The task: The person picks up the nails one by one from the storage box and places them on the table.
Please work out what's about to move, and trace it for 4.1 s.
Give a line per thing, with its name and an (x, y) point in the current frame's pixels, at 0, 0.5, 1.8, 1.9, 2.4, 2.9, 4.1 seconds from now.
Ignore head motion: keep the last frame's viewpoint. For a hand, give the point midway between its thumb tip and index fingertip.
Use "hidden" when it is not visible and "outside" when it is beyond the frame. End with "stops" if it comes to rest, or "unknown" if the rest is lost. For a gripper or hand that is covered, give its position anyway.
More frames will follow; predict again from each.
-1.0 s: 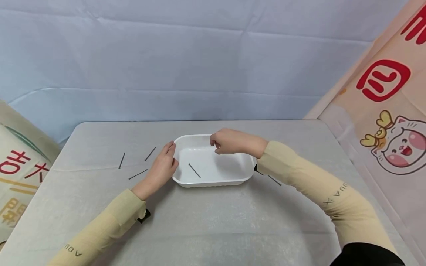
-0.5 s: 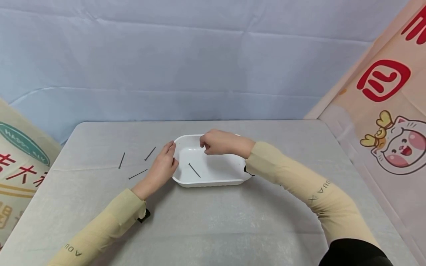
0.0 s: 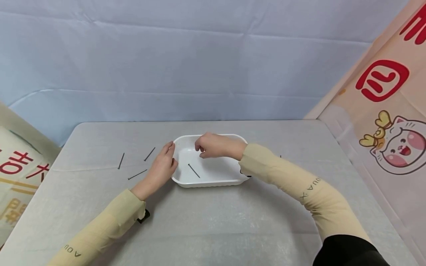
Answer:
long dark metal nail: (194, 171) (194, 171) (193, 169) (194, 168) (198, 166) (201, 166) (211, 153)
right hand: (205, 153) (199, 158) (197, 168) (198, 167) (201, 164) (203, 164) (215, 152)

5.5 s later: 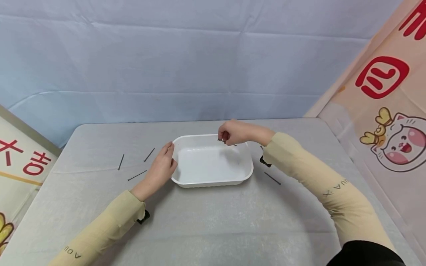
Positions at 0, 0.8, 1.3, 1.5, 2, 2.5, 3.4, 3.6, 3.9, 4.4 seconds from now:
long dark metal nail: (227, 143) (242, 137) (252, 134) (255, 133) (262, 131) (268, 133) (275, 136) (274, 138) (274, 140) (273, 142)
right hand: (228, 143) (243, 135) (254, 132) (257, 132) (265, 130) (271, 130) (278, 133) (278, 136) (277, 138) (277, 139)

